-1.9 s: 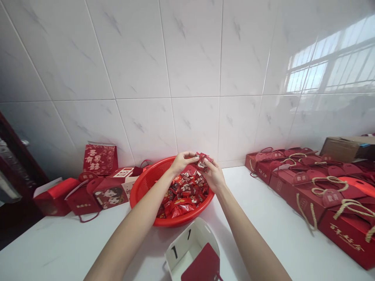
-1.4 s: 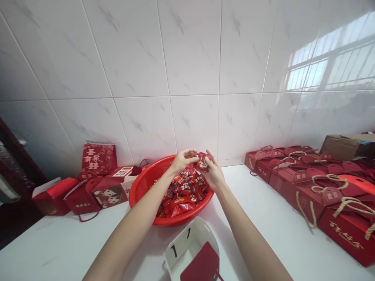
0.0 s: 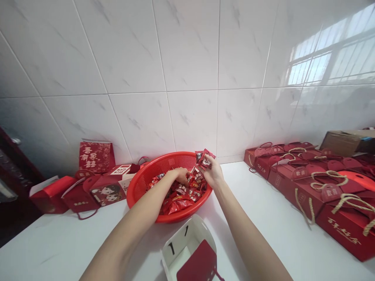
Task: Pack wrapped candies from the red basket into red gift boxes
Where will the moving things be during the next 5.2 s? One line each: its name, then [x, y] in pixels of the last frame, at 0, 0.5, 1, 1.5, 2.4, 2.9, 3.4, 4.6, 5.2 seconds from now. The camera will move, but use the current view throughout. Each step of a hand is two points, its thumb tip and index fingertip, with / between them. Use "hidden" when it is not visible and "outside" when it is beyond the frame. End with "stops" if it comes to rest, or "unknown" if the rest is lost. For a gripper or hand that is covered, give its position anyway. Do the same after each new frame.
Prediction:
left hand: [189, 186]/[189, 181] [189, 180]/[193, 177] [191, 197]/[196, 190] [188, 199]/[193, 195] [185, 169]/[190, 162] [184, 177]/[188, 175] unknown

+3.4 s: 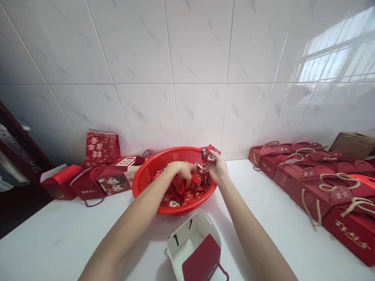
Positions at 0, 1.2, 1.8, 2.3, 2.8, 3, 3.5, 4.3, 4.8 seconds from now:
bunch of red wrapped candies: [210, 155] [210, 154] [209, 154] [209, 154] [209, 155] [209, 154] [209, 153] [236, 201] [242, 258]
small red and gold wrapped candy: hidden hidden hidden hidden hidden hidden [188, 151] [206, 190] [204, 255]
right hand: [209, 150]/[211, 151] [209, 150]/[211, 151] [209, 150]/[211, 151] [208, 150]/[211, 151] [208, 150]/[211, 151] [208, 150]/[211, 151] [207, 149]/[209, 150] [231, 193]/[233, 199] [224, 251]/[222, 248]

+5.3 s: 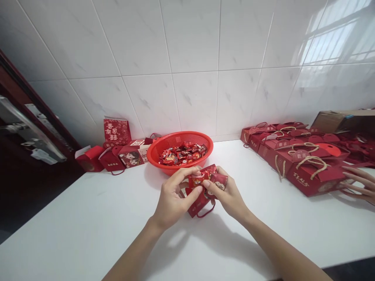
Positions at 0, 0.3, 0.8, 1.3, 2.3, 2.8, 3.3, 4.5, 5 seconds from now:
red gift box with red cord handles: [198, 201] [198, 201] [198, 201] [198, 201] [198, 201] [196, 195] [203, 219] [203, 200] [203, 201]
bunch of red wrapped candies: [214, 180] [215, 180] [217, 180] [209, 190] [217, 181] [220, 173] [203, 172] [202, 170] [201, 199]
small red and gold wrapped candy: [198, 180] [197, 182] [193, 175] [187, 170] [188, 168] hidden hidden hidden hidden
left hand: [200, 185]/[199, 171] [198, 186]/[197, 178] [194, 180]/[192, 168] [189, 176]/[186, 168] [184, 179]/[187, 170] [187, 180]/[193, 179] [198, 199]/[201, 175] [199, 209]/[202, 179] [200, 211]/[200, 179]
right hand: [204, 181]/[207, 180] [203, 182]/[207, 183] [206, 180]/[209, 180] [198, 193]/[198, 187] [210, 182]/[205, 176] [218, 166]/[213, 166] [198, 166]/[197, 162] [191, 172]/[198, 181] [193, 182]/[192, 176]

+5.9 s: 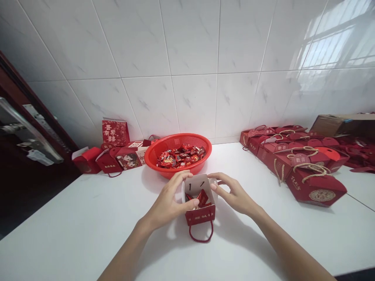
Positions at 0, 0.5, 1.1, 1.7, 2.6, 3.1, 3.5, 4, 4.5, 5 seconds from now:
red gift box with red cord handles: [200, 202] [199, 202] [199, 202] [201, 202] [201, 196] [198, 193] [204, 190] [193, 199] [197, 193] [206, 193]
left hand: [197, 199]/[194, 176] [192, 187]/[194, 178] [189, 187]/[190, 171] [199, 204]/[200, 197] [197, 188]/[197, 185] [192, 181]/[191, 178] [178, 179]/[182, 164] [187, 189]/[188, 163] [193, 185]/[192, 177] [205, 199]/[195, 172]
right hand: [211, 185]/[205, 178] [213, 181]/[207, 174] [206, 191]/[205, 173] [210, 181]/[209, 172] [213, 180]/[211, 182] [217, 173]/[218, 176] [205, 163]/[208, 164] [186, 178]/[194, 178] [192, 174]/[196, 175] [203, 170]/[209, 172]

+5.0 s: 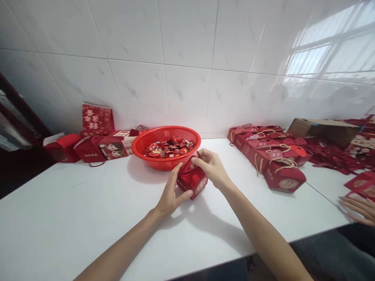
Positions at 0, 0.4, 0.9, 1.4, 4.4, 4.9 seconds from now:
red gift box with red cord handles: [193, 180] [283, 171] [322, 182] [306, 168] hidden hidden
red gift box with red cord handles: [90, 150] [90, 150] [90, 150] [90, 150] [108, 135] [167, 171]
left hand: [191, 187]/[183, 162] [198, 195]/[201, 184] [198, 196]/[202, 189] [196, 199]/[202, 193] [94, 118]/[91, 111] [164, 155]/[167, 149]
right hand: [191, 159]/[196, 161] [319, 142]/[325, 143] [328, 155]/[334, 158] [304, 151]/[307, 149] unknown

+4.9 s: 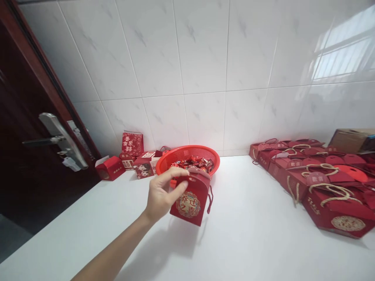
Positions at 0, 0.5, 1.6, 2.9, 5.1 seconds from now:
red gift box with red cord handles: [190, 200] [212, 209] [215, 210] [206, 215] [202, 211]
left hand: [187, 180]/[189, 175] [213, 220]/[218, 225] [218, 214]/[217, 195] [205, 227]/[199, 182] [191, 180]/[191, 176]

